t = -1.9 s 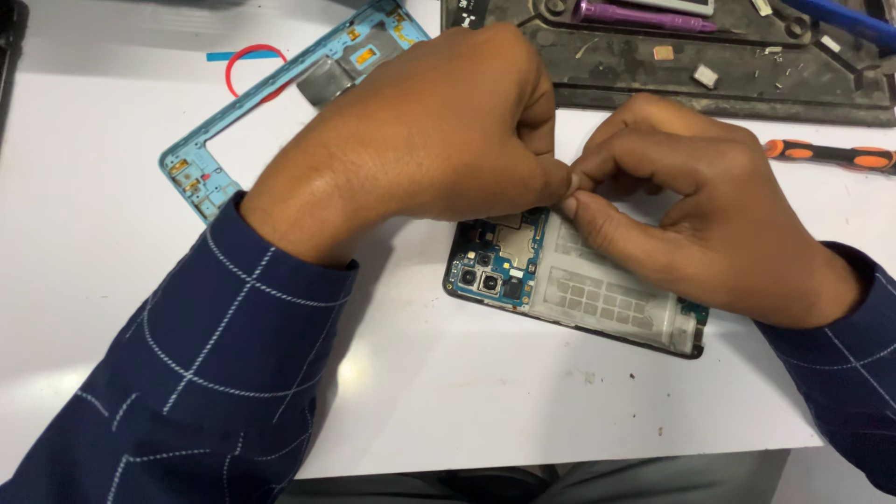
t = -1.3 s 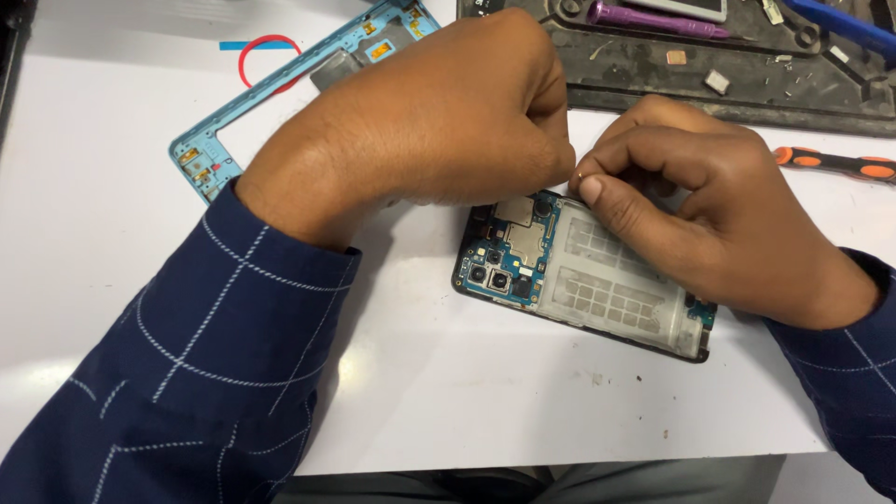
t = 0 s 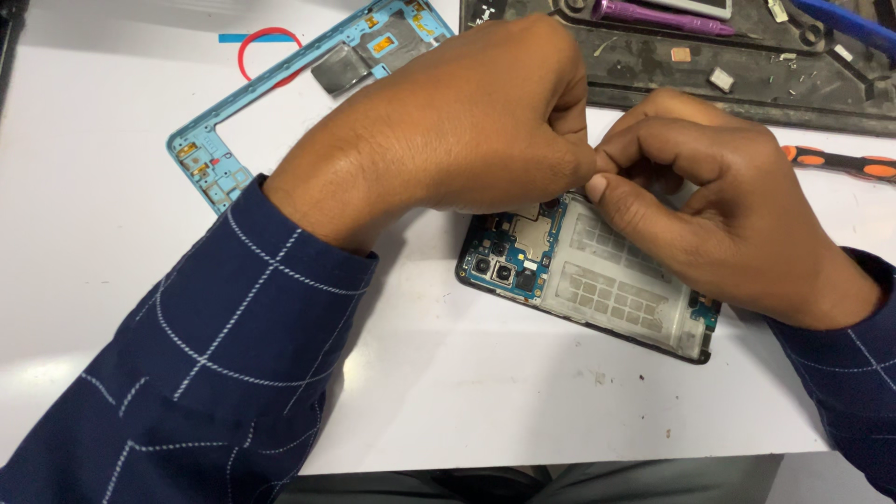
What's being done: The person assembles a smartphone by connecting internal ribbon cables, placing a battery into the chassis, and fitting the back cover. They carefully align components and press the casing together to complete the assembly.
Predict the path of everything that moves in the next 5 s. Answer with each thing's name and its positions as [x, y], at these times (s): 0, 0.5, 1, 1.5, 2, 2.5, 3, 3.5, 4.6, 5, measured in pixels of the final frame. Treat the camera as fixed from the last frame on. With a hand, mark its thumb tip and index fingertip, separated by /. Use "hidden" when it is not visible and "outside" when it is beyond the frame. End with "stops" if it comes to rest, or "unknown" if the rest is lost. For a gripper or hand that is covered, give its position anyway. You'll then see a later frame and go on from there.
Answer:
left hand: [581, 180]/[534, 172] [596, 183]/[558, 176] [595, 204]/[563, 198] [491, 193]/[477, 200] [437, 214]/[436, 207] [434, 213]/[420, 208] [440, 214]/[427, 203] [458, 201]/[435, 176] [460, 196]/[442, 188] [478, 189]/[452, 185]
right hand: [598, 193]/[597, 182] [619, 202]/[614, 187] [621, 220]/[624, 207] [544, 233]/[547, 225] [488, 233]/[492, 226] [478, 236]/[479, 227] [476, 237]/[477, 228] [478, 214]/[482, 208] [501, 204]/[508, 202] [504, 200]/[512, 201]

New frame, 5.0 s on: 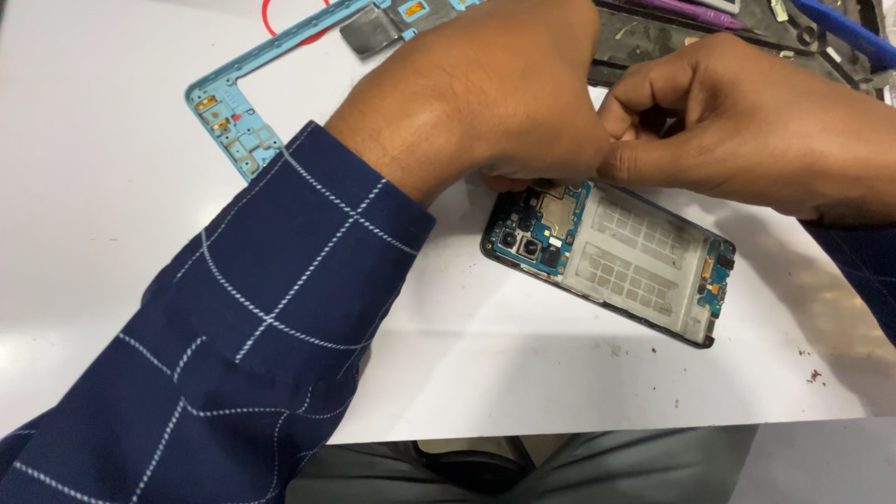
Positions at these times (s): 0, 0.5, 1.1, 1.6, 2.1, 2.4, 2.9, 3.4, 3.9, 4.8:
left hand: [585, 136]/[529, 131] [581, 148]/[552, 120] [651, 136]/[601, 118] [681, 121]/[634, 92] [729, 103]/[700, 79] [758, 101]/[746, 68] [762, 103]/[748, 68] [793, 89]/[781, 51] [802, 75]/[783, 43] [782, 86]/[772, 46]
right hand: [602, 165]/[610, 168] [680, 159]/[662, 162] [706, 180]/[710, 176] [749, 166]/[749, 157] [818, 181]/[787, 155] [854, 175]/[808, 160] outside/[872, 159] outside outside/[895, 145] outside

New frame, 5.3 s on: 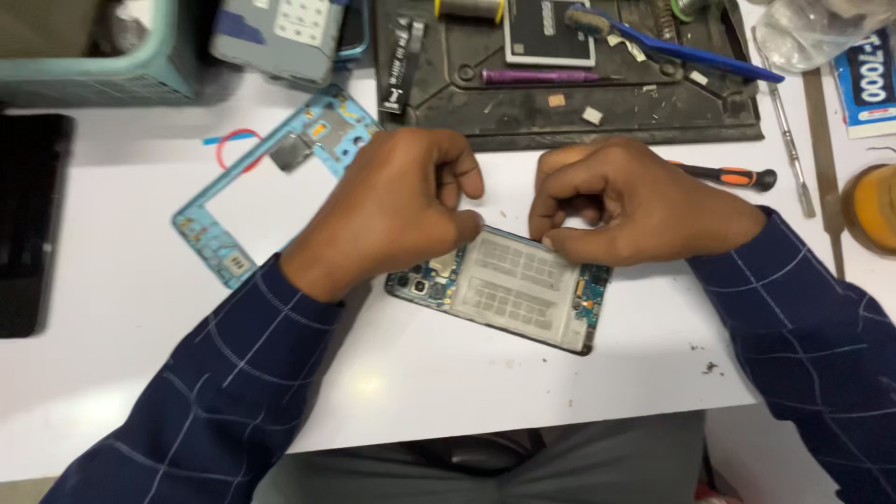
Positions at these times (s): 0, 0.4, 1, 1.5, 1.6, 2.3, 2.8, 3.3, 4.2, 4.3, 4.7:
open smartphone chassis: [501, 283] [501, 283] [501, 283] [501, 283] [501, 283] [501, 283] [501, 283] [501, 283] [468, 315] [462, 322] [446, 348]
left hand: [467, 229]/[462, 200] [463, 231]/[457, 205] [462, 227]/[457, 203] [453, 217]/[455, 195] [450, 221]/[453, 199] [441, 245]/[433, 213] [450, 249]/[440, 218] [455, 257]/[434, 217] [346, 374]/[375, 184] [346, 372]/[373, 196] [331, 423]/[338, 241]
right hand: [553, 251]/[541, 245] [554, 255]/[536, 248] [549, 257]/[539, 249] [554, 257]/[525, 236] [567, 260]/[536, 241] [530, 257]/[516, 255] [525, 277]/[522, 264] [558, 284]/[508, 269] [566, 415]/[571, 278] [541, 422]/[553, 283] [537, 461]/[548, 302]

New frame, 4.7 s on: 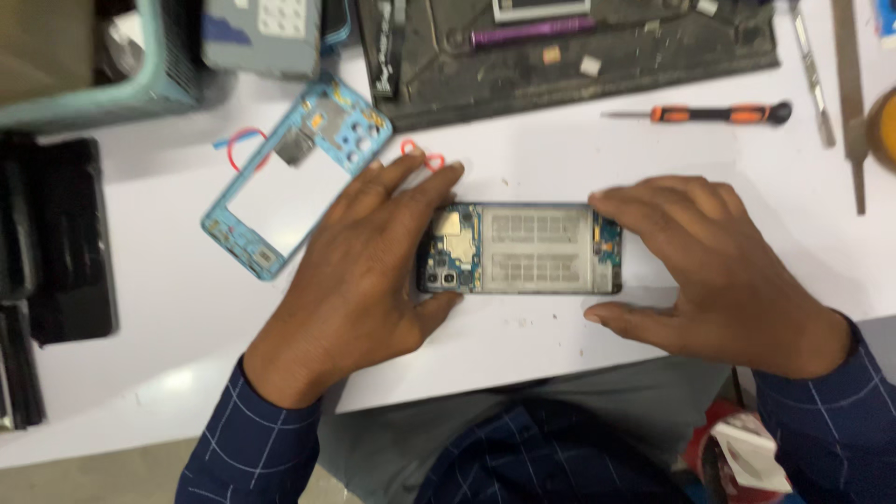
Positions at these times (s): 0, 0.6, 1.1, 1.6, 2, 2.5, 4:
open smartphone chassis: [519, 248] [518, 273] [519, 264] [515, 270] [519, 269] [517, 272] [513, 266]
left hand: [453, 295]/[455, 166] [448, 329]/[430, 209] [439, 324]/[413, 210] [444, 348]/[434, 270] [457, 351]/[459, 280] [458, 350]/[455, 277] [445, 331]/[424, 255]
right hand: [595, 314]/[598, 199] [601, 320]/[592, 221] [606, 305]/[602, 209] [611, 257]/[617, 202] [610, 259]/[618, 206] [606, 261]/[613, 210] [700, 251]/[659, 228]

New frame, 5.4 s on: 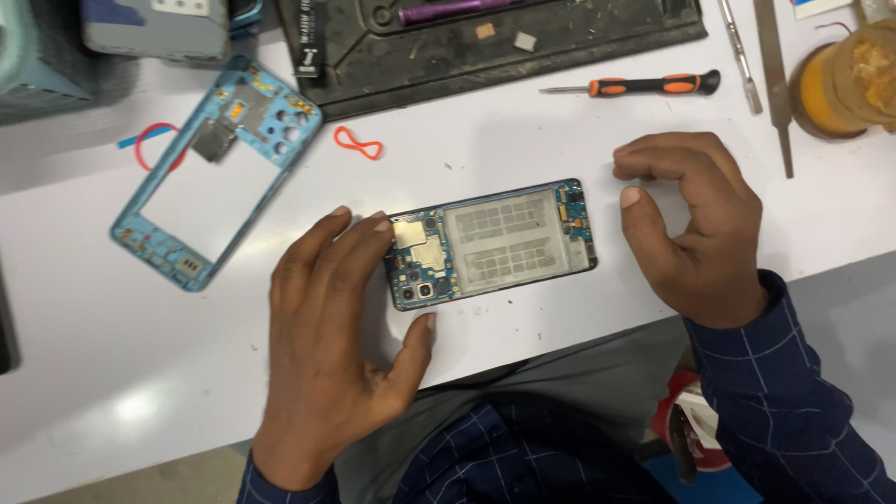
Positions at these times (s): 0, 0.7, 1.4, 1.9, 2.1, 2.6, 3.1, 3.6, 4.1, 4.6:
black and orange ribbon cable: [308, 35] [308, 35] [395, 126] [550, 266] [553, 268] [570, 300] [573, 294] [556, 285] [526, 309] [547, 316]
left hand: [421, 319]/[383, 229] [269, 117]/[239, 62] [314, 140]/[322, 142] [479, 262]/[487, 260] [515, 274]/[514, 262] [536, 281]/[528, 296] [539, 312]/[537, 298] [540, 296]/[529, 286] [509, 279]/[509, 283] [543, 311]/[539, 310]
right hand: [635, 189]/[629, 163] [628, 189]/[617, 173] [654, 171]/[652, 153] [573, 273]/[561, 233] [547, 285]/[547, 284] [585, 311]/[576, 320] [596, 310]/[588, 319] [565, 312]/[577, 305] [569, 346]/[560, 309] [596, 349]/[570, 341]

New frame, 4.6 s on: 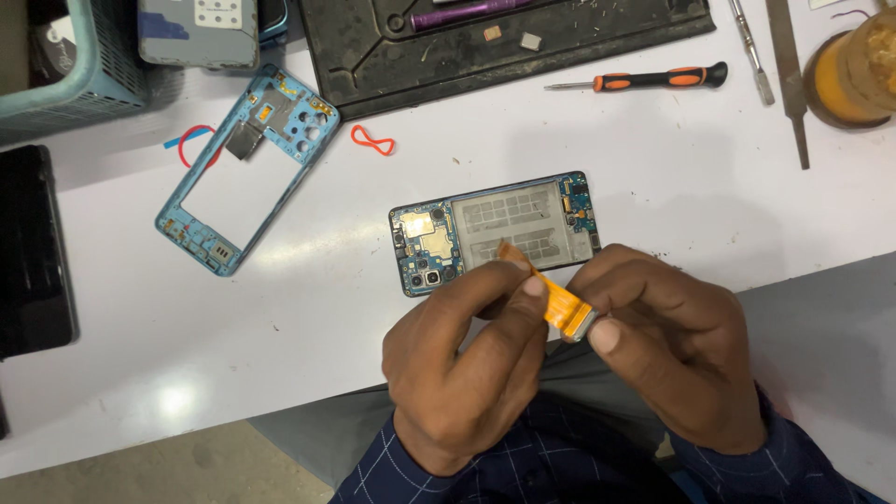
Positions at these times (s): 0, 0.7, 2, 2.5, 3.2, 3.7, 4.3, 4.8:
black and orange ribbon cable: [547, 293] [502, 278] [499, 312] [492, 317] [514, 301] [527, 285] [516, 289] [515, 290]
left hand: [545, 290]/[538, 286] [543, 317]/[532, 317] [561, 327]/[546, 285] [552, 338]/[542, 297] [527, 309]/[515, 284] [492, 275]/[492, 263] [475, 274]/[474, 272] [461, 273]/[474, 275]
right hand: [602, 331]/[576, 324] [588, 344]/[565, 331] [567, 333]/[585, 279] [570, 347]/[589, 296] [585, 323]/[585, 313] [607, 305]/[586, 313] [615, 297]/[595, 305] [569, 327]/[570, 274]

